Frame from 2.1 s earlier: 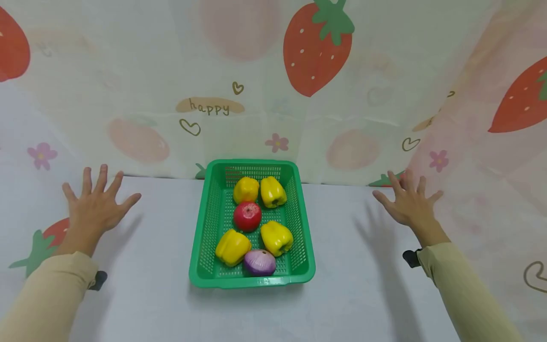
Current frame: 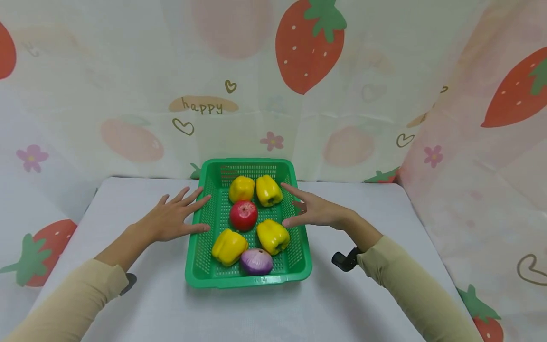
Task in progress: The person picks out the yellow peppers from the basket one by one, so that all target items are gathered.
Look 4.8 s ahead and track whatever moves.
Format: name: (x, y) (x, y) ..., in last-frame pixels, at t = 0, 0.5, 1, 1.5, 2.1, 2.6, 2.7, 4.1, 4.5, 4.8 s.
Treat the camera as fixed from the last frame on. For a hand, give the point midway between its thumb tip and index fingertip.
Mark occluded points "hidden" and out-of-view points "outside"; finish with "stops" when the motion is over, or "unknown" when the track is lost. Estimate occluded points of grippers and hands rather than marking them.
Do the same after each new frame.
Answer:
yellow bell pepper: (273, 237) (273, 237) (273, 237) (270, 236) (267, 236) (267, 237) (266, 237) (295, 185) (319, 178) (336, 185)
right hand: (278, 200) (266, 208) (259, 217) (260, 221) (258, 224) (257, 227) (256, 228) (287, 174) (311, 168) (327, 175)

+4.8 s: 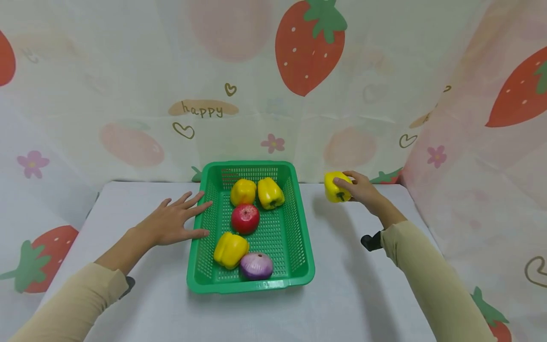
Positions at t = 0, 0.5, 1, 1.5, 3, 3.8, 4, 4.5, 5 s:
yellow bell pepper: (338, 187) (354, 199) (365, 206) stops
right hand: (329, 176) (345, 188) (357, 194) (363, 196) (298, 164) (269, 173) (266, 176) (266, 181) (264, 188)

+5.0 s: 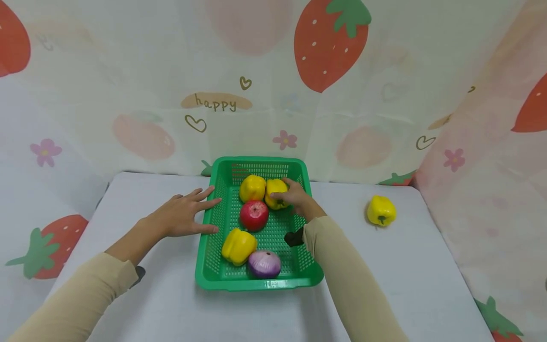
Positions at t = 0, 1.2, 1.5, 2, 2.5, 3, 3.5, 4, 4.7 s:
yellow bell pepper: (277, 194) (282, 189) (287, 183) (313, 178) (343, 188) (347, 201) (348, 204) stops
right hand: (274, 185) (277, 180) (283, 174) (308, 170) (336, 180) (339, 191) (340, 194) (344, 181) (302, 175)

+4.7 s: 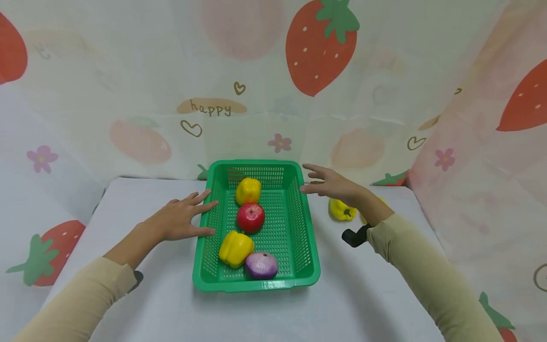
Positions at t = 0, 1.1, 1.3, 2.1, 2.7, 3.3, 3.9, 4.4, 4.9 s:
yellow bell pepper: (236, 249) (236, 249) (236, 249) (236, 249) (236, 249) (235, 250) (252, 231) (296, 214) (332, 216)
right hand: (297, 176) (239, 222) (234, 226) (230, 233) (229, 237) (228, 239) (244, 223) (289, 205) (324, 208)

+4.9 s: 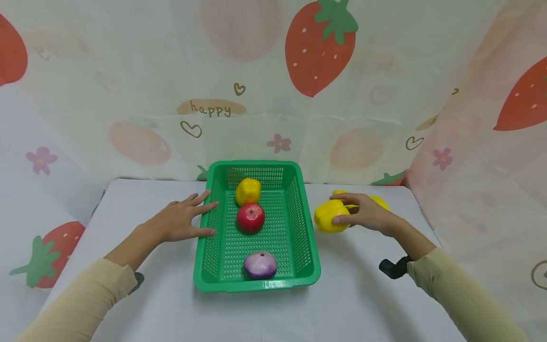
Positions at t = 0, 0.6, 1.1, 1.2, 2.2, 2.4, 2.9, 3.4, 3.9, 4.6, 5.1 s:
yellow bell pepper: (332, 216) (360, 231) (380, 237) (382, 238) stops
right hand: (324, 207) (351, 220) (371, 225) (373, 226) (379, 212) (375, 201) (339, 173) (298, 165) (273, 167) (254, 175) (246, 180)

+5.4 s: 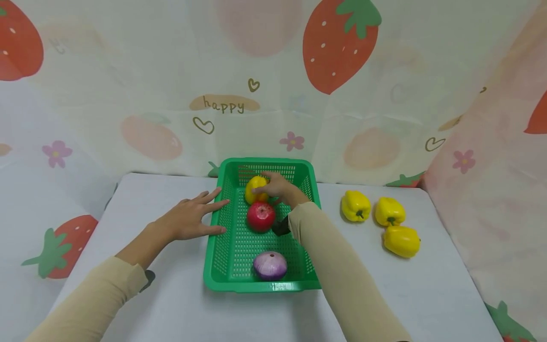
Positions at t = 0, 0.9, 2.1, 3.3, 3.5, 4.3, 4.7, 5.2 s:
yellow bell pepper: (256, 190) (245, 194) (260, 187) (346, 214) (352, 221) (360, 230) stops
right hand: (255, 181) (247, 188) (260, 181) (343, 207) (349, 213) (356, 221) stops

